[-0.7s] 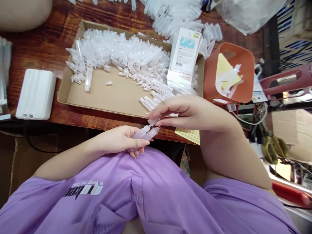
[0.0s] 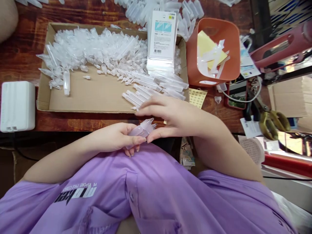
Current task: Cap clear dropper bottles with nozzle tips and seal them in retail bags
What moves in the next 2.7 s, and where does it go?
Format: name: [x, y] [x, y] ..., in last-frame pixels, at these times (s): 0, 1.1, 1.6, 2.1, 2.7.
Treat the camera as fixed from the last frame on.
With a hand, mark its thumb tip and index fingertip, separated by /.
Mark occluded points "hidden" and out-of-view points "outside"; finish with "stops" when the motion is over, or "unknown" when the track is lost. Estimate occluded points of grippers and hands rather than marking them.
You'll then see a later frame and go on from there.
pair of clear dropper bottles: [142, 130] [155, 135] [169, 100] [189, 92] [178, 98]
clear retail bag with printed card: [163, 36] [163, 36] [163, 36] [163, 36] [168, 14]
left hand: [152, 141]/[141, 144] [173, 146]/[151, 150] [179, 114]/[171, 119] [193, 51]/[176, 59] [157, 14]/outside
right hand: [145, 137]/[142, 124] [159, 137]/[156, 130] [200, 109]/[174, 94] [178, 100]/[168, 102] [172, 99]/[172, 101]

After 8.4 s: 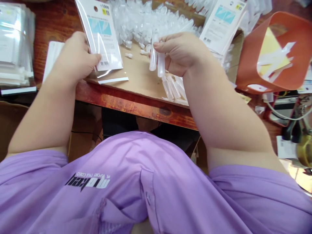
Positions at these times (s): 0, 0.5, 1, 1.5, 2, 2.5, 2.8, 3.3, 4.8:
pair of clear dropper bottles: [157, 57] [155, 74] [153, 110] [132, 109] [126, 108] [129, 105] [132, 101] [141, 103] [143, 103]
right hand: [149, 49]/[155, 48] [148, 63]/[147, 51] [152, 95]/[149, 87] [167, 75]/[161, 77] [161, 82]/[160, 84] [162, 82]/[161, 85] [163, 84]/[165, 86] [156, 104]/[158, 106] [158, 107]/[162, 107]

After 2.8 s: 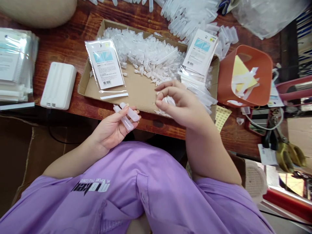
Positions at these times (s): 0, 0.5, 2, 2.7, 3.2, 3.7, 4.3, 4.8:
pair of clear dropper bottles: [128, 116] [135, 119] [137, 119] [141, 122] [161, 113] [158, 121] [151, 125] [157, 129]
clear retail bag with printed card: [105, 64] [105, 64] [105, 64] [105, 64] [105, 64] [106, 64] [94, 42] [152, 72]
white adhesive liner strip: [114, 96] [114, 96] [114, 96] [114, 96] [114, 96] [114, 97] [96, 91] [141, 120]
left hand: [127, 109]/[134, 108] [134, 110]/[139, 109] [136, 111]/[141, 110] [141, 115]/[148, 114] [177, 121]/[171, 126] [102, 59]/[85, 61] [88, 47]/[85, 46] [148, 84]/[155, 68]
right hand: [155, 102]/[156, 103] [148, 121]/[150, 123] [150, 124]/[154, 125] [159, 119]/[153, 121] [152, 137]/[144, 133] [157, 124]/[149, 134] [146, 130]/[143, 138] [151, 135]/[144, 144]

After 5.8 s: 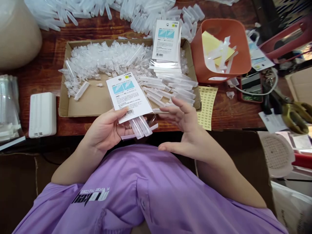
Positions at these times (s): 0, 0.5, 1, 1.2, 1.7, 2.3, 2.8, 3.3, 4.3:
clear retail bag with printed card: [129, 98] [135, 103] [135, 106] [138, 106] [137, 116] [138, 114] [131, 113] [133, 116] [133, 113]
white adhesive liner strip: [132, 136] [140, 147] [146, 144] [150, 145] [151, 148] hidden hidden hidden [144, 144]
left hand: [130, 109]/[135, 102] [146, 122]/[146, 110] [152, 125]/[148, 113] [155, 125]/[151, 114] [143, 113]/[144, 107] [145, 123]/[151, 110] [135, 116]/[139, 103] [144, 124]/[145, 115] [141, 129]/[139, 119]
right hand: [157, 147]/[165, 99] [151, 127]/[152, 114] [156, 120]/[152, 105] [161, 116]/[155, 105] [153, 128]/[152, 112] [158, 130]/[167, 112] [151, 136]/[161, 107] [147, 129]/[150, 110] [147, 134]/[147, 113]

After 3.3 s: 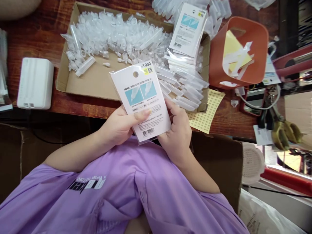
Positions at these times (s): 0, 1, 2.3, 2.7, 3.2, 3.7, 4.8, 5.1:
clear retail bag with printed card: [141, 102] [139, 100] [141, 101] [140, 102] [142, 99] [142, 97] [149, 82] [139, 82]
white adhesive liner strip: hidden [144, 135] [139, 136] [138, 139] [142, 136] [142, 135] [164, 127] [171, 124]
left hand: [156, 110]/[158, 101] [146, 118]/[144, 108] [143, 127]/[142, 111] [140, 125]/[140, 111] [138, 124]/[140, 110] [138, 118]/[140, 111] [148, 113]/[150, 101] [136, 108]/[139, 97]
right hand: [152, 119]/[163, 98] [150, 125]/[154, 103] [150, 125]/[149, 110] [148, 128]/[146, 113] [151, 125]/[149, 114] [154, 126]/[150, 114] [141, 128]/[137, 129] [182, 126]/[183, 127]

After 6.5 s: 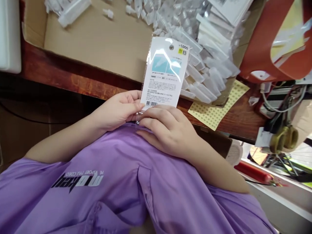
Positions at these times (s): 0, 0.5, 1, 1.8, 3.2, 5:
clear retail bag with printed card: [165, 73] [167, 77] [167, 72] [170, 73] [154, 79] [119, 126]
left hand: [150, 104]/[160, 99] [150, 108]/[149, 110] [145, 109]/[148, 111] [147, 109]/[149, 112] [143, 111]/[143, 108] unknown
right hand: [139, 128]/[139, 121] [143, 115]/[143, 116] [147, 103]/[147, 106] [147, 97]/[148, 101] [170, 114]/[171, 111] [167, 124]/[173, 125]

